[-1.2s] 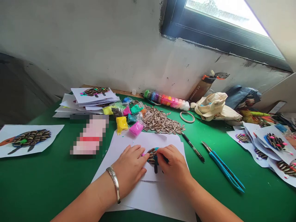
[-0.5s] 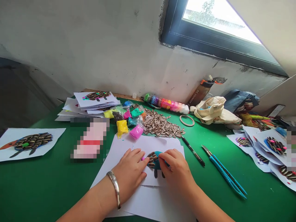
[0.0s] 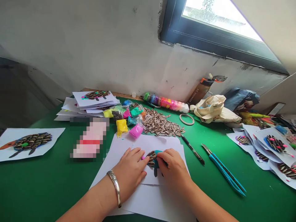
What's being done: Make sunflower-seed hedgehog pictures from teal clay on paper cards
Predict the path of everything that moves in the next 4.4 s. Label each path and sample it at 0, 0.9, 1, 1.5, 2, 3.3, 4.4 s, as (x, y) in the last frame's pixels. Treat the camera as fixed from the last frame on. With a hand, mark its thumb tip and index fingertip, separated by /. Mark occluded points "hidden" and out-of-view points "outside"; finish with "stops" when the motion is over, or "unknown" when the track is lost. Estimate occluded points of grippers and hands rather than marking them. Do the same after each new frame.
right hand: (159, 157)/(157, 161) (161, 155)/(156, 156) (160, 156)/(154, 158) (161, 156)/(155, 157) (166, 137)/(160, 140) (160, 135)/(157, 137) (165, 154)/(162, 157)

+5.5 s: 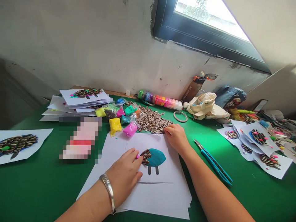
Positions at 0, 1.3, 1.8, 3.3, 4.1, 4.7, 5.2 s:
striped sunflower seed: hidden (165, 137) (151, 159) (152, 158) (150, 155) hidden hidden
right hand: (167, 130)/(163, 132) (168, 138)/(165, 139) (156, 158)/(152, 161) (156, 158)/(154, 162) (155, 157)/(151, 160) (161, 150)/(157, 151) (162, 133)/(163, 137)

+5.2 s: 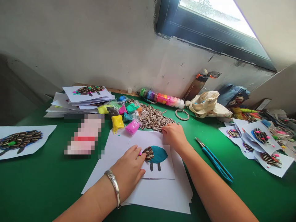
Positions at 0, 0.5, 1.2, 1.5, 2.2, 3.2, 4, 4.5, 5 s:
striped sunflower seed: hidden (166, 127) (153, 160) (153, 160) (155, 160) (154, 159) (155, 159) hidden hidden
left hand: (141, 168)/(146, 154) (141, 168)/(146, 154) (140, 168)/(146, 155) (141, 168)/(146, 155) (140, 168)/(146, 155) (140, 166)/(147, 155) (142, 167)/(148, 161) (141, 168)/(148, 162) (140, 153)/(143, 149)
right hand: (164, 130)/(164, 135) (169, 130)/(167, 132) (160, 161)/(154, 162) (158, 160)/(153, 162) (159, 159)/(156, 160) (158, 158)/(156, 162) (159, 156)/(159, 162) (168, 143)/(165, 145) (169, 131)/(167, 133)

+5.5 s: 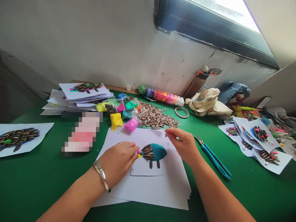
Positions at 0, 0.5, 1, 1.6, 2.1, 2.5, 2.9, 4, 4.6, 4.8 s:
striped sunflower seed: (166, 134) (154, 144) (153, 144) (151, 145) (153, 145) (152, 145) (150, 144) hidden hidden hidden
left hand: (136, 152)/(140, 151) (137, 156)/(140, 156) (138, 157)/(142, 157) (138, 160)/(145, 154) (139, 160)/(145, 152) stops
right hand: (168, 133)/(164, 133) (158, 143)/(154, 144) (156, 141)/(154, 145) (154, 141)/(153, 147) (157, 145)/(153, 148) (156, 145)/(152, 147) (156, 147)/(148, 145) (173, 127)/(171, 129) (160, 146)/(156, 145) (159, 146)/(157, 148)

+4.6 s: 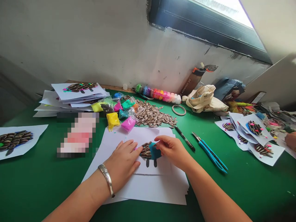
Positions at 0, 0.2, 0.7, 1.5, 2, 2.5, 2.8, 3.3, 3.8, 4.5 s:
striped sunflower seed: hidden hidden hidden hidden hidden hidden hidden hidden (171, 125) (152, 146)
right hand: (157, 144)/(153, 143) (157, 144)/(154, 146) (154, 143)/(153, 147) (153, 146)/(151, 148) (154, 146)/(153, 149) (154, 145)/(151, 146) (156, 145)/(151, 140) (172, 130)/(167, 128) (173, 126)/(170, 128) (156, 146)/(154, 150)

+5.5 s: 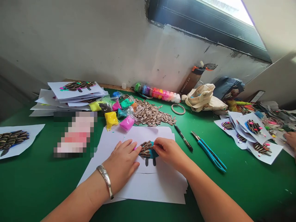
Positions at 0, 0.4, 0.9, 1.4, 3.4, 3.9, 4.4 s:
striped sunflower seed: hidden hidden hidden (168, 121) (150, 150) (149, 150) (152, 151)
right hand: (155, 146)/(156, 152) (155, 146)/(157, 152) (155, 145)/(156, 150) (170, 122)/(168, 126) (155, 150)/(151, 156) (153, 150)/(149, 154) (156, 150)/(155, 154)

